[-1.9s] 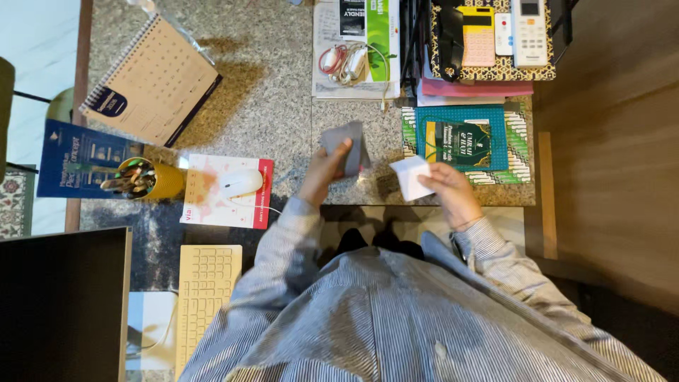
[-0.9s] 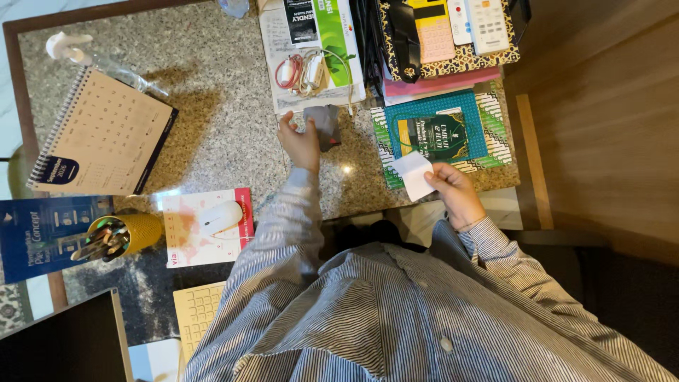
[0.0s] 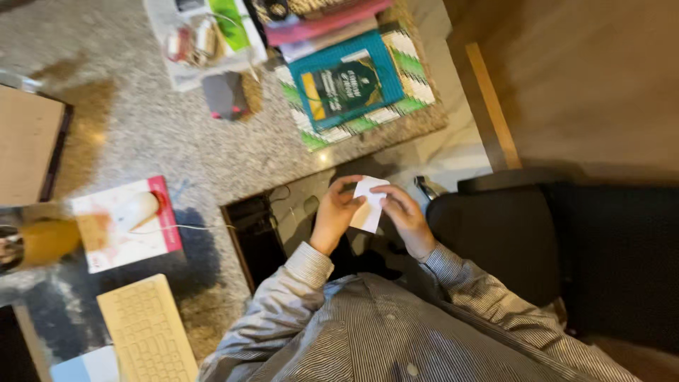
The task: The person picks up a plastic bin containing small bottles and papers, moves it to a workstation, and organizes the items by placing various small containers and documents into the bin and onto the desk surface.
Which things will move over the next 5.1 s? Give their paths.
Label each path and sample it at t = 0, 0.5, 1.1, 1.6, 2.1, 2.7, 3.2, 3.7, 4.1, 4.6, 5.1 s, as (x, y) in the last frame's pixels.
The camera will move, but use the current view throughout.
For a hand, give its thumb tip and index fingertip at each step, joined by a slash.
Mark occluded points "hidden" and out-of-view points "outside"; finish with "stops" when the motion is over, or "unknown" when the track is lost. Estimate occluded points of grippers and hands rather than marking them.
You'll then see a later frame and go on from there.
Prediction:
small white paper slip: (368, 203) (388, 196) (382, 158) (383, 157) (382, 154) (387, 158) (385, 161) (386, 152) (398, 170) (396, 215) (381, 200)
white printed form with stamp: hidden hidden hidden (368, 141) (368, 141) (368, 141) (364, 173) (382, 166) (388, 167) (402, 220) (379, 358)
left hand: (363, 201)/(360, 181) (380, 192)/(382, 190) (362, 153)/(363, 150) (371, 143)/(368, 138) (376, 155)/(375, 148) (362, 161)/(357, 145) (352, 180)/(338, 169) (372, 149)/(371, 148) (389, 166)/(383, 157) (389, 213)/(385, 201) (364, 211)/(357, 192)
right hand: (383, 204)/(374, 196) (389, 198)/(387, 188) (383, 156)/(389, 151) (384, 158)/(386, 158) (383, 153)/(387, 149) (387, 157)/(389, 153) (383, 160)/(386, 153) (389, 151)/(391, 146) (398, 168)/(401, 162) (396, 213)/(395, 200) (387, 210)/(377, 187)

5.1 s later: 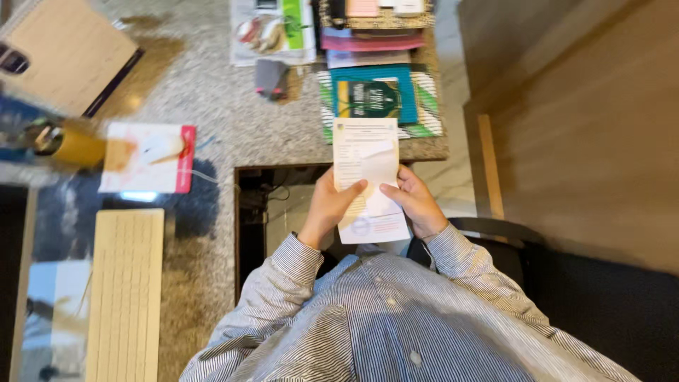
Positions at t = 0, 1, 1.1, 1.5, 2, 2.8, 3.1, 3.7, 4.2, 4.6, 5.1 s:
gray pouch with pink tips: (271, 77) (271, 77) (271, 77) (271, 77) (267, 82) (207, 242) (190, 343) outside stops
small white paper slip: (380, 178) (190, 158) (173, 167) (147, 210) (164, 198) (190, 359) outside outside outside outside outside
white printed form with stamp: (367, 180) outside outside outside outside hidden hidden hidden hidden hidden hidden
left hand: (363, 182)/(361, 167) (166, 179)/(177, 170) (173, 185)/(167, 180) (167, 222)/(157, 221) (181, 214)/(170, 215) (215, 355)/(202, 359) outside outside outside outside outside
right hand: (382, 186)/(379, 168) (212, 152)/(203, 155) (199, 158)/(188, 166) (209, 99)/(198, 103) (281, 99)/(261, 61) (203, 233)/(201, 224) (188, 322)/(185, 312) outside outside outside outside

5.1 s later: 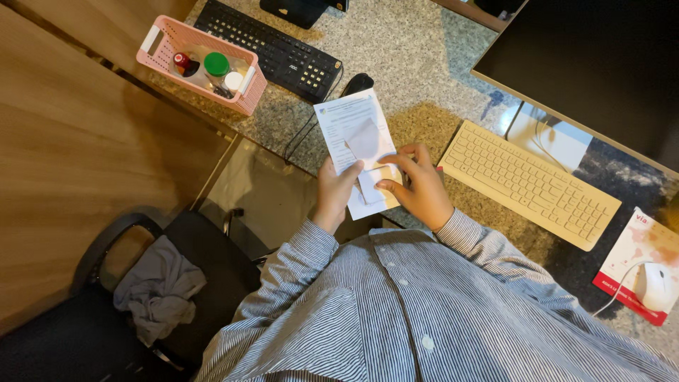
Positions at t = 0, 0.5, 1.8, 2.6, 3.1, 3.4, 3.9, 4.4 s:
small white paper slip: (369, 159) (385, 156) (382, 168) (373, 172) (381, 182) (398, 170) (430, 145) (399, 178)
white printed form with stamp: (360, 153) (372, 151) (374, 160) (355, 166) (365, 178) (391, 175) (364, 163) (376, 147)
left hand: (359, 162)/(355, 152) (367, 164)/(365, 153) (370, 175)/(372, 161) (345, 176)/(348, 170) (339, 174)/(341, 166) (333, 173)/(361, 174) (347, 181)/(330, 150) (349, 170)/(346, 146)
right hand: (378, 187)/(385, 164) (394, 166)/(398, 144) (405, 171)/(385, 164) (380, 175)/(375, 168) (390, 185)/(385, 178) (400, 184)/(395, 174) (432, 149)/(417, 139) (402, 174)/(398, 170)

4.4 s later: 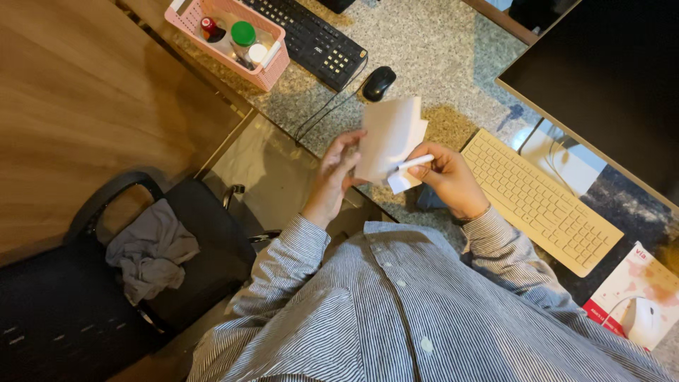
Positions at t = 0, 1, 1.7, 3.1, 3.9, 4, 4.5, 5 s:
small white paper slip: (407, 173) (413, 173) (405, 174) (405, 175) (442, 182) (456, 174) (438, 175) (466, 169)
white printed form with stamp: (389, 139) (388, 155) (385, 160) (391, 164) (430, 188) (437, 176) (430, 171) (421, 165)
left hand: (359, 157)/(359, 134) (381, 159)/(367, 118) (376, 154)/(362, 123) (364, 140)/(363, 151) (425, 152)/(420, 158) (419, 158)/(422, 155) (419, 163)/(420, 161) (408, 154)/(410, 144)
right hand: (411, 169)/(407, 165) (417, 171)/(411, 163) (409, 172)/(404, 164) (409, 173)/(408, 168) (446, 183)/(446, 175) (462, 175)/(462, 170) (443, 180)/(450, 171) (476, 168)/(482, 160)

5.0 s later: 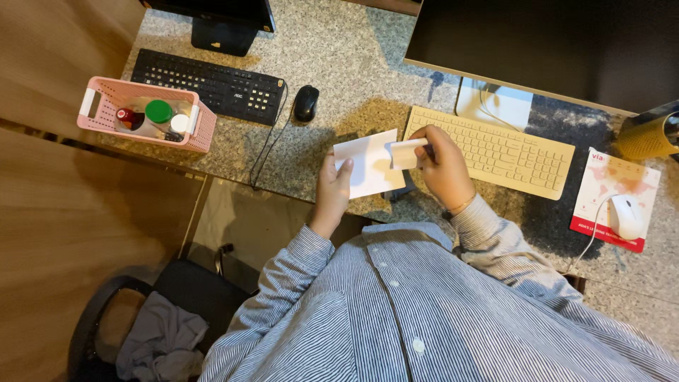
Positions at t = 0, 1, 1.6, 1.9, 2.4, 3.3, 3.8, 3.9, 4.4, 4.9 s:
small white paper slip: (406, 154) (393, 160) (386, 161) (382, 161) (377, 162) hidden hidden hidden hidden hidden
white printed form with stamp: (368, 164) (384, 166) (381, 189) (379, 190) (362, 169) (345, 175) (331, 180) (332, 182) (342, 178) (354, 175)
left hand: (352, 160)/(351, 149) (368, 162)/(374, 151) (381, 180)/(383, 170) (386, 183)/(389, 182) (365, 161)/(363, 163) (355, 170)/(347, 165) (336, 172)/(332, 166) (330, 166)/(332, 159) (343, 158)/(350, 156) (345, 153)/(351, 155)
right hand: (414, 149)/(416, 140) (400, 157)/(398, 156) (393, 184)/(383, 168) (390, 182)/(383, 167) (385, 168)/(387, 168) (355, 186)/(358, 172) (342, 181)/(348, 183) (342, 186)/(346, 186) (353, 181)/(356, 184) (363, 175)/(373, 182)

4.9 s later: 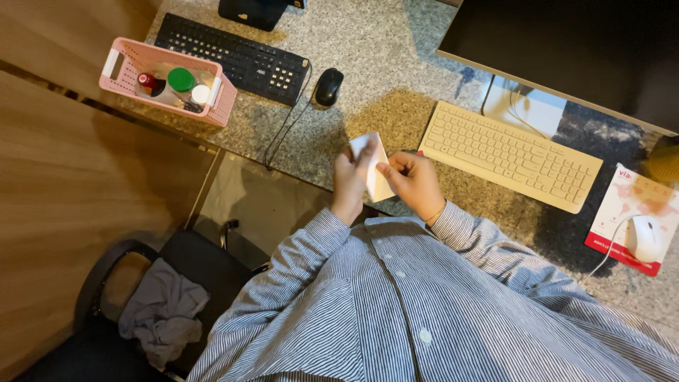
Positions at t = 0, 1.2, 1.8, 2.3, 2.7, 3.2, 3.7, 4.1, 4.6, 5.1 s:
gray pouch with pink tips: (414, 157) (414, 157) (414, 157) (414, 157) (414, 157) (414, 157) (414, 157) (383, 164) (381, 144) (361, 123)
white printed form with stamp: (373, 167) (375, 178) (393, 176) (386, 179) (386, 166) (414, 122) (387, 104) stops
left hand: (367, 143)/(372, 146) (362, 149)/(369, 164) (381, 154)/(383, 172) (377, 145)/(380, 157) (376, 136)/(378, 147) (324, 168)/(339, 142) (309, 147)/(319, 139) (360, 156)/(370, 143) (382, 141)/(391, 123) (359, 105)/(366, 107)
right hand: (381, 167)/(391, 175) (376, 185)/(376, 187) (397, 168)/(388, 175) (385, 172)/(382, 181) (391, 172)/(386, 170) (423, 128)/(428, 119) (405, 143)/(425, 132) (369, 158)/(404, 142) (379, 151)/(409, 126) (362, 139)/(386, 119)

